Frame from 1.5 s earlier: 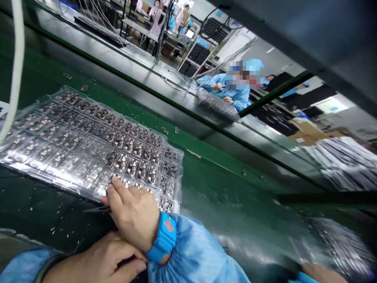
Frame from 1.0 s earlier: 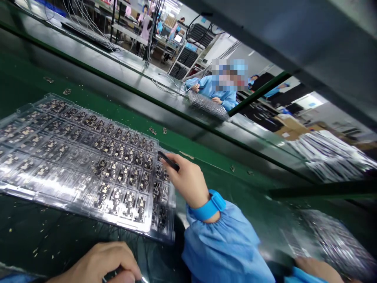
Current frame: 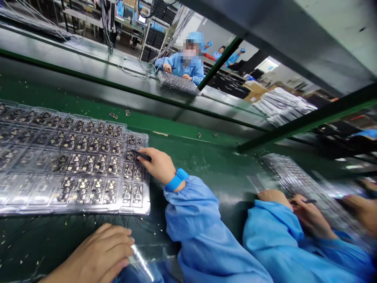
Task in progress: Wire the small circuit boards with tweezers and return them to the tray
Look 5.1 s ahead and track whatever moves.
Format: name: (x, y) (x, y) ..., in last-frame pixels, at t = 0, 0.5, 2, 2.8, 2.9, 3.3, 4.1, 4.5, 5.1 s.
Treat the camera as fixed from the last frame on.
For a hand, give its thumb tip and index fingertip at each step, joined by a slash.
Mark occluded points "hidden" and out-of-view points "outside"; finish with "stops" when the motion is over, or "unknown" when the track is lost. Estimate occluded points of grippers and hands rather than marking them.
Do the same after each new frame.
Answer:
black tweezers: (141, 155) (136, 155) (187, 222) (196, 239) (189, 239) (158, 240) (172, 225) stops
small black circuit board: hidden hidden (158, 224) (154, 226) (150, 229) (154, 264) (145, 263) (146, 259) (144, 258)
clear sheet of black stickers: (186, 219) (186, 219) (186, 219) (186, 219) (183, 220) (165, 218) (167, 222) stops
left hand: (129, 261)/(140, 253) (127, 259)/(139, 257) (151, 228)/(151, 228) (140, 226)/(139, 234) (137, 229)/(137, 236) (140, 252)/(139, 263) (134, 253)/(135, 265) (136, 251)/(137, 263) (135, 251)/(136, 262)
right hand: (141, 158)/(139, 152) (139, 159)/(136, 154) (167, 217)/(162, 220) (182, 232)/(177, 222) (181, 239)/(179, 223) (160, 241)/(156, 225) (156, 221)/(157, 220) stops

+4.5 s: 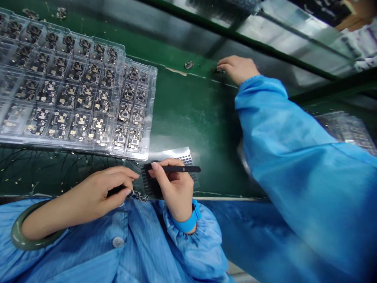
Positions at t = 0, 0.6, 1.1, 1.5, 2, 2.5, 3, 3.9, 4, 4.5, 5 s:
black tweezers: (174, 169) (173, 169) (172, 175) (168, 175) (169, 184) (192, 188) (159, 210) (126, 265) (123, 260) (140, 137) (4, 104)
small black circuit board: (139, 196) (138, 195) (135, 191) (133, 191) (134, 189) (137, 186) (130, 196) (103, 205) (102, 202) (92, 127) (0, 74)
left hand: (130, 188)/(130, 197) (128, 188)/(130, 197) (125, 183)/(126, 190) (124, 183)/(127, 189) (125, 182)/(127, 189) (126, 178)/(129, 183) (123, 190)/(121, 193) (93, 197)/(95, 198) (89, 196)/(96, 200) (73, 191)/(62, 160) (85, 163)/(88, 153)
right hand: (154, 164)/(158, 165) (152, 165)/(155, 164) (157, 172)/(160, 169) (147, 174)/(150, 170) (144, 181)/(147, 177) (179, 178)/(168, 178) (142, 191)/(140, 194) (116, 211)/(106, 201) (113, 209)/(100, 199) (106, 132)/(95, 129) (2, 80)/(22, 92)

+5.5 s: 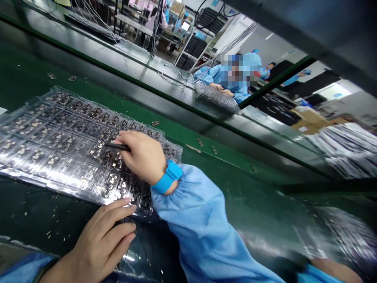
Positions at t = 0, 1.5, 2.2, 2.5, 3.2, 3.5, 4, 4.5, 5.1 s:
black tweezers: (117, 146) (235, 264) outside outside outside outside outside outside outside
small black circuit board: hidden (203, 245) (182, 263) (184, 252) (195, 258) (194, 258) (188, 262) (197, 267) (196, 268)
left hand: (125, 230)/(136, 228) (165, 254)/(171, 230) (180, 262)/(178, 272) (181, 264)/(179, 266) (185, 263)/(183, 261) (181, 261)/(181, 261) (176, 264)/(170, 261) (181, 264)/(181, 266) (188, 265)/(178, 267)
right hand: (121, 142)/(119, 141) (215, 258)/(187, 237) (191, 264)/(182, 260) (184, 264)/(179, 256) (195, 260)/(187, 254) (194, 260)/(186, 254) (192, 271)/(188, 267) (202, 264)/(197, 262) (205, 262)/(198, 263)

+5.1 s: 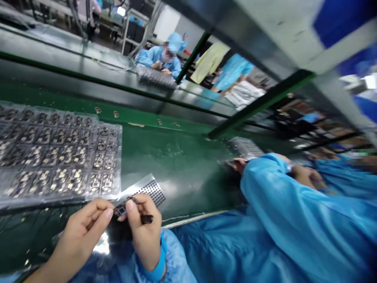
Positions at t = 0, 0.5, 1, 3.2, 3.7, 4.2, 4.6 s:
black tweezers: (141, 219) (143, 230) (129, 246) hidden hidden hidden (134, 255)
small black circuit board: (124, 207) (124, 212) (110, 219) (87, 206) (91, 216) (87, 220) (77, 228)
clear sheet of black stickers: (143, 195) (143, 195) (143, 195) (143, 195) (143, 195) (143, 195) (140, 204)
left hand: (116, 207)/(114, 214) (113, 214)/(108, 211) (96, 221)/(96, 221) (71, 202)/(73, 208) (77, 207)/(77, 214) (67, 217)/(69, 219) (57, 226)/(57, 227)
right hand: (129, 198)/(128, 203) (131, 206)/(128, 209) (117, 219)/(115, 221) unknown

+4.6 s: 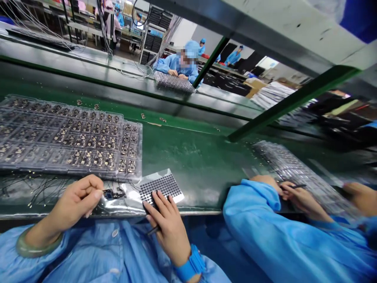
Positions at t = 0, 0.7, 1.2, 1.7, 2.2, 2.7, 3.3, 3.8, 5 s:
black tweezers: (154, 230) (171, 201) (157, 188) (156, 187) (158, 186) (158, 187) (159, 181) (157, 180) (153, 202)
small black circuit board: (114, 193) (134, 216) (132, 215) (131, 213) (132, 212) (132, 212) (134, 193) (133, 192) (134, 198)
left hand: (103, 187)/(100, 191) (122, 210)/(121, 215) (122, 207)/(121, 216) (121, 206)/(121, 215) (121, 205)/(119, 214) (121, 205)/(118, 212) (127, 190)/(127, 195) (128, 189)/(126, 194) (130, 195)/(125, 200)
right hand: (152, 214)/(144, 202) (171, 192)/(161, 198) (141, 186)/(145, 187) (141, 185)/(145, 186) (143, 185)/(146, 185) (145, 184)/(149, 186) (146, 180)/(150, 179) (141, 179)/(145, 178) (138, 197)/(138, 201)

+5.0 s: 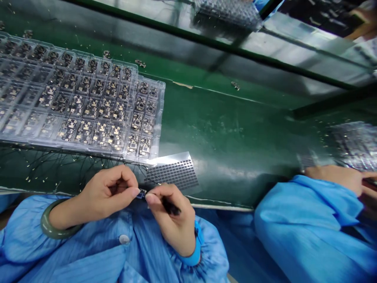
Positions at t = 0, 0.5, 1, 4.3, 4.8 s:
black tweezers: (170, 207) (169, 235) (176, 161) (240, 97) (165, 187)
small black circuit board: (143, 194) (135, 206) (134, 149) hidden hidden
small black circuit board: hidden hidden hidden (214, 93) (138, 177)
left hand: (137, 190)/(131, 194) (129, 197)/(132, 204) (97, 199)/(107, 146) unknown
right hand: (148, 195)/(149, 200) (142, 210)/(139, 209) (143, 131)/(134, 127) (224, 90)/(216, 99) (147, 176)/(141, 179)

